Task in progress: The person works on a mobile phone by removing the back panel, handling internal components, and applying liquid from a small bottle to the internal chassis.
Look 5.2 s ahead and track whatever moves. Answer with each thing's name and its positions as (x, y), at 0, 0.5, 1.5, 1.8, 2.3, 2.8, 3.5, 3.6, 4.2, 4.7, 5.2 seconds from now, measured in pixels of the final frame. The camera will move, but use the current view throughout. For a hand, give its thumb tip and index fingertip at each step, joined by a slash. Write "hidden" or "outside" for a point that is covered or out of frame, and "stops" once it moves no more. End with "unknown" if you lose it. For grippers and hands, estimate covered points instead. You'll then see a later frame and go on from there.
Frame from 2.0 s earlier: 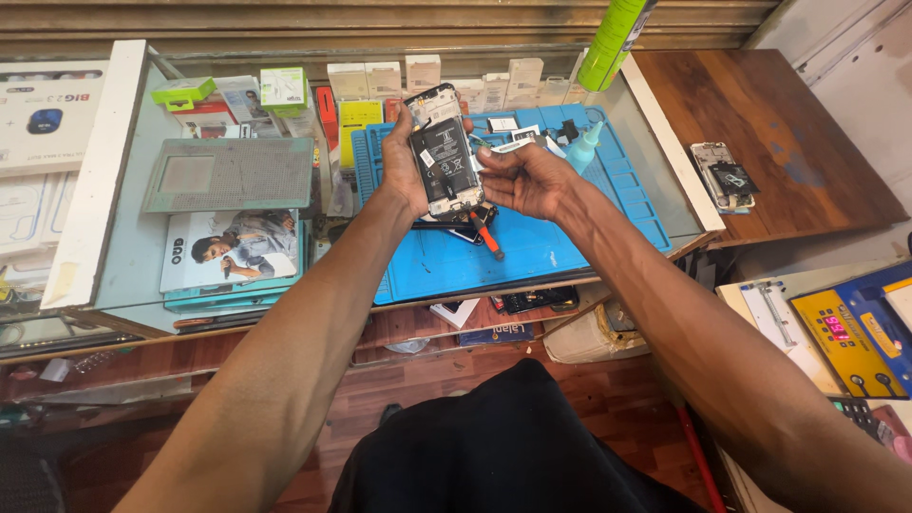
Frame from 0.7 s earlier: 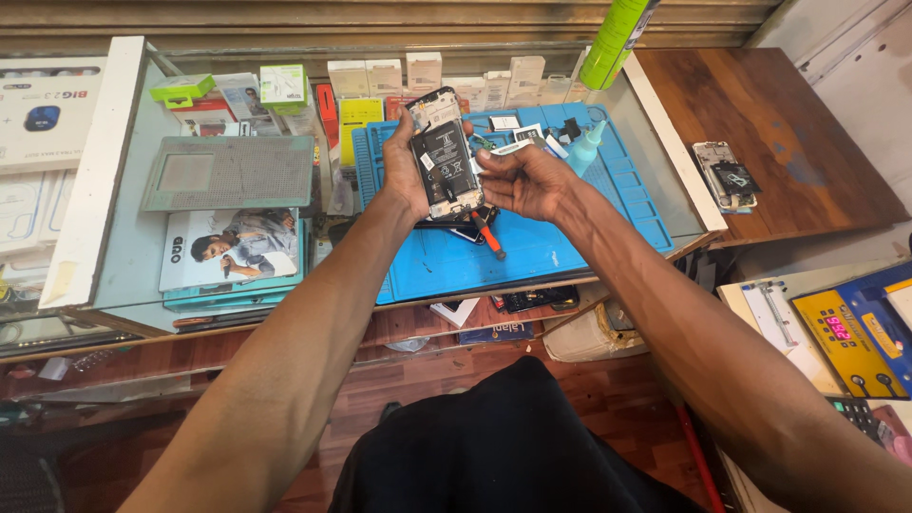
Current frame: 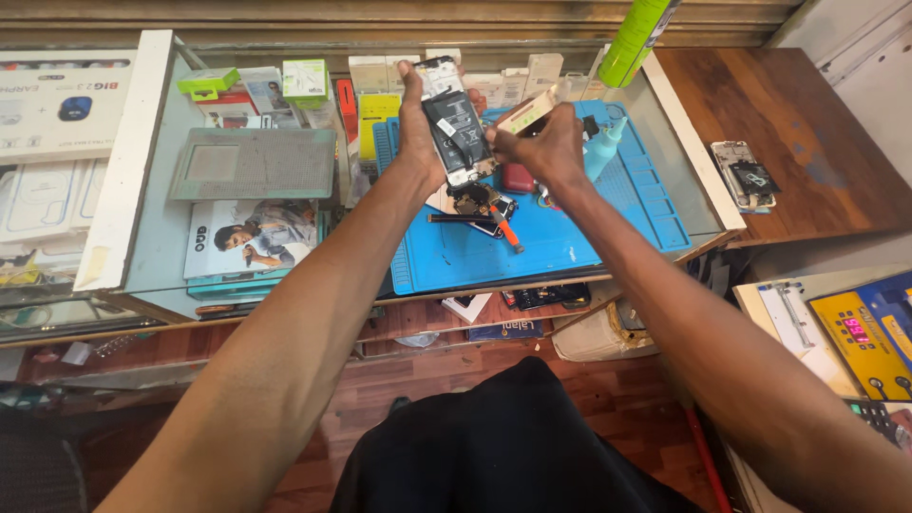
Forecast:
opened phone chassis with black battery: (453, 123) (450, 124) (441, 131) (448, 100) (465, 156) (485, 173) (476, 149) (481, 152) (481, 147) (475, 149) (466, 152)
flat pry tool with cream label: (530, 111) (537, 126) (528, 137) (546, 72) (521, 60) (517, 99) (554, 81) (551, 86) (542, 91) (539, 98) (530, 98)
left hand: (396, 66)/(461, 72) (387, 65)/(460, 66) (384, 81)/(457, 77) (369, 66)/(470, 63) (424, 73)/(505, 146) (469, 104)/(523, 157) (431, 84)/(486, 82) (436, 86)/(489, 82) (442, 80)/(492, 75) (437, 78)/(493, 82) (423, 77)/(482, 86)
right hand: (492, 134)/(508, 125) (495, 139)/(497, 136) (494, 149)/(488, 143) (505, 102)/(508, 93) (506, 113)/(503, 96) (501, 122)/(495, 116) (516, 101)/(521, 91) (510, 102)/(517, 94) (505, 108)/(523, 100) (501, 109)/(515, 99) (489, 110)/(497, 101)

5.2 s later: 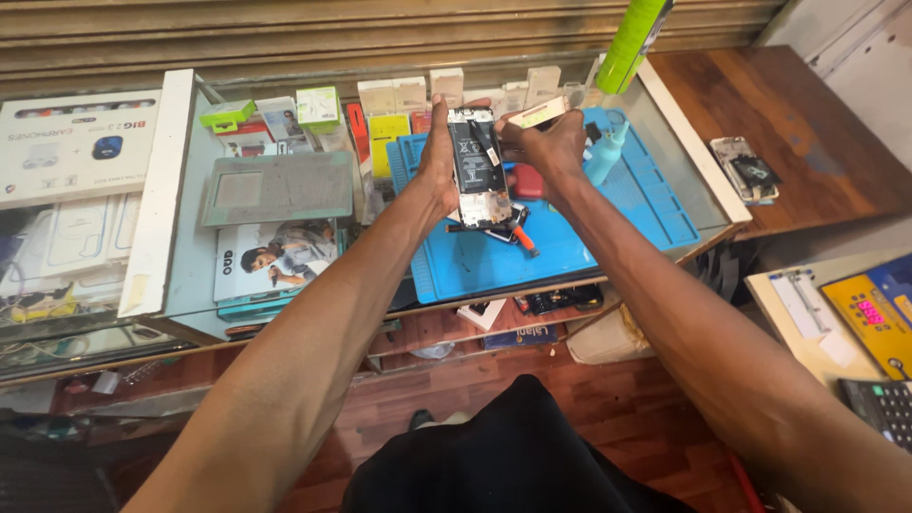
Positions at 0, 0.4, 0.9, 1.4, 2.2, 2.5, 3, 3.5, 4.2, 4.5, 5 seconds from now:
opened phone chassis with black battery: (479, 167) (471, 170) (478, 165) (480, 162) (476, 169) (475, 166) (478, 161) (479, 163) (473, 148) (470, 154) (464, 155)
flat pry tool with cream label: (539, 114) (537, 127) (544, 120) (549, 116) (538, 125) (531, 123) (534, 118) (536, 119) (538, 120) (539, 128) (526, 133)
left hand: (436, 99)/(492, 105) (432, 104)/(488, 108) (436, 94)/(495, 95) (440, 90)/(499, 99) (436, 100)/(490, 107) (440, 97)/(493, 101) (445, 91)/(493, 97) (450, 95)/(498, 97) (427, 85)/(476, 85) stops
right hand: (501, 126)/(507, 118) (505, 128)/(504, 126) (514, 120)/(510, 121) (515, 124)/(512, 122) (508, 128)/(505, 130) (507, 128)/(502, 128) (510, 127)/(504, 122) (511, 123)/(506, 124) (502, 138)/(508, 134) (503, 135)/(499, 135) (500, 139)/(493, 138)

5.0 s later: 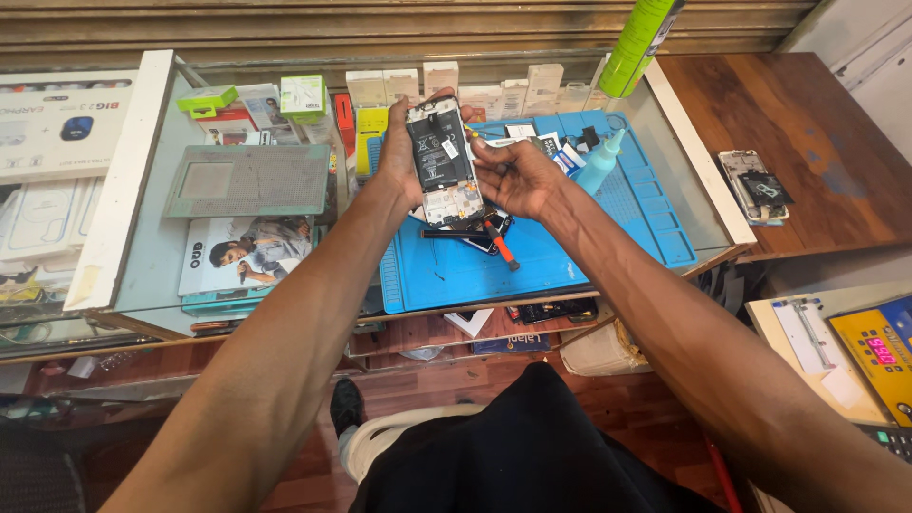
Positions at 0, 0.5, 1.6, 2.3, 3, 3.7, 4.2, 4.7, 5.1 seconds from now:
opened phone chassis with black battery: (445, 161) (444, 161) (448, 158) (463, 169) (478, 177) (466, 167) stops
flat pry tool with cream label: (507, 141) (505, 141) (516, 130) (522, 126) (534, 141) (516, 118) (513, 113) stops
small teal squeeze bottle: (598, 164) (598, 164) (598, 164) (598, 164) (591, 164) (553, 156) (547, 146) (549, 138) (592, 93)
left hand: (402, 97)/(454, 92) (402, 101)/(452, 91) (400, 94)/(454, 86) (403, 114)/(481, 123) (423, 128)/(489, 137) (398, 126)/(465, 122) stops
right hand: (480, 147)/(473, 145) (479, 145)/(474, 146) (476, 148)/(478, 137) (553, 99)/(561, 115) (580, 164)/(598, 149) (541, 160)/(539, 127) (540, 150)/(533, 119) (542, 142)/(537, 110) (598, 88)/(595, 82)

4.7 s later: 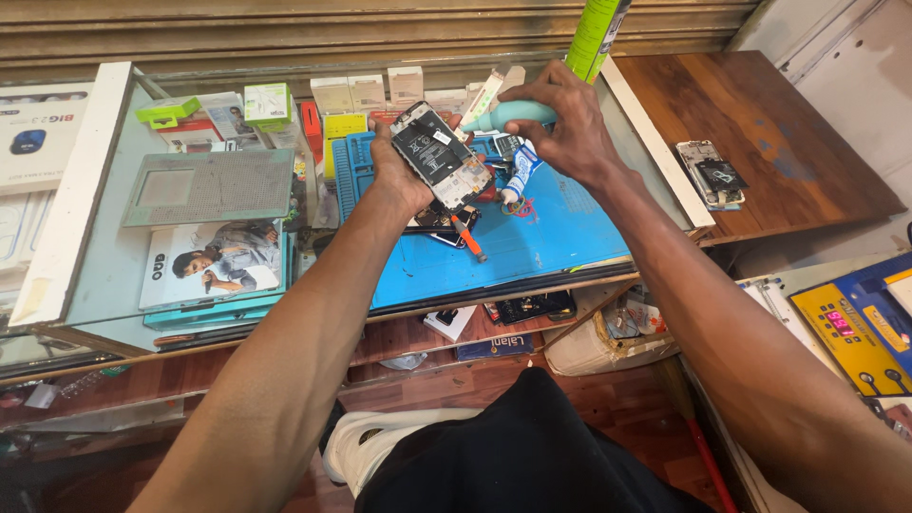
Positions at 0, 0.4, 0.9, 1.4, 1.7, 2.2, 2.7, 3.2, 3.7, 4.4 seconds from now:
small teal squeeze bottle: (516, 115) (554, 74) (540, 91) (518, 114) (517, 111) (514, 107) (516, 111) (532, 87) (570, 151) hidden
right hand: (511, 127)/(504, 96) (562, 75)/(559, 70) (529, 104)/(536, 79) (507, 131)/(511, 96) (504, 129)/(507, 95) (505, 123)/(506, 89) (505, 127)/(507, 96) (526, 91)/(534, 68) (550, 165)/(577, 145) (510, 98)/(547, 78)

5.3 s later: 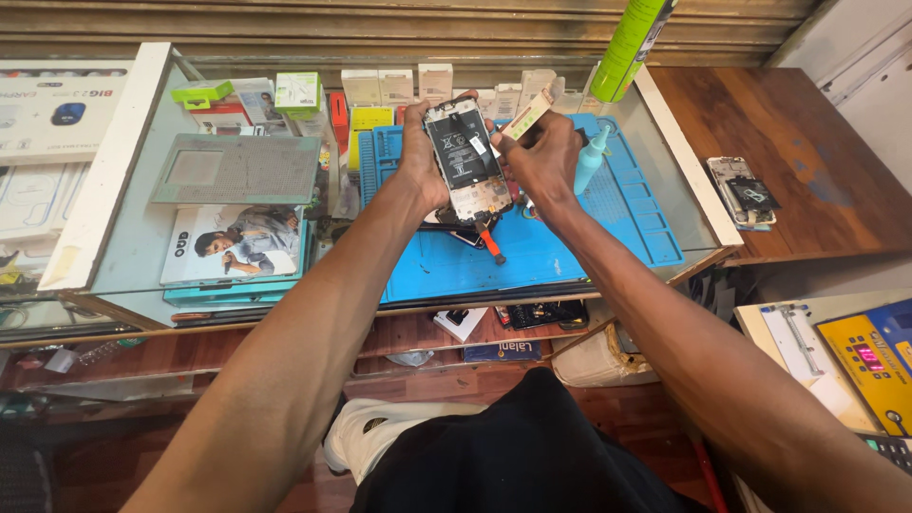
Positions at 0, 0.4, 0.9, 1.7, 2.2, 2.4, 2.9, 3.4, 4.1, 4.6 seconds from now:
left hand: (428, 102)/(477, 94) (429, 105)/(481, 103) (433, 111)/(487, 114) (410, 110)/(468, 98) (426, 106)/(481, 105) (433, 102)/(488, 107) (433, 102)/(490, 111) (427, 100)/(487, 116) (429, 79)/(479, 93) (407, 75)/(458, 83)
right hand: (496, 138)/(507, 139) (498, 144)/(509, 139) (502, 140)/(518, 134) (493, 128)/(493, 138) (490, 130)/(499, 133) (489, 130)/(499, 133) (491, 126)/(490, 115) (493, 117)/(485, 105) (489, 134)/(523, 115) (492, 147)/(500, 133)

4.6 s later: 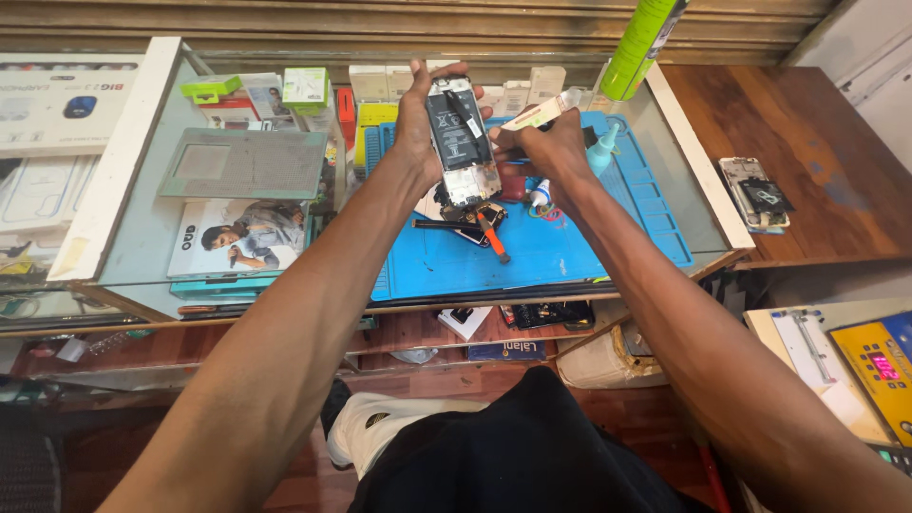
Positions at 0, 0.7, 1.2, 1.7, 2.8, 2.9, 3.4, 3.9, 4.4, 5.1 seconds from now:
opened phone chassis with black battery: (462, 140) (456, 139) (452, 140) (450, 143) (470, 162) (471, 146) (455, 128) stops
flat pry tool with cream label: (540, 114) (539, 108) (520, 123) (514, 124) (504, 12) (521, 13) (546, 93) (545, 96) (544, 97) (537, 91)
left hand: (411, 61)/(463, 70) (405, 59)/(457, 63) (402, 58)/(453, 55) (400, 68)/(449, 63) (460, 120)/(499, 147) (459, 114)/(502, 130) (417, 85)/(480, 97) (420, 83)/(484, 95) (427, 87)/(491, 100) (422, 84)/(479, 101)
right hand: (495, 134)/(504, 121) (495, 136)/(508, 123) (496, 133)/(490, 134) (492, 137)/(491, 141) (500, 23)/(505, 26) (506, 33)/(511, 25) (500, 102)/(508, 95) (497, 107)/(505, 97) (498, 110)/(508, 101) (500, 100)/(497, 95)

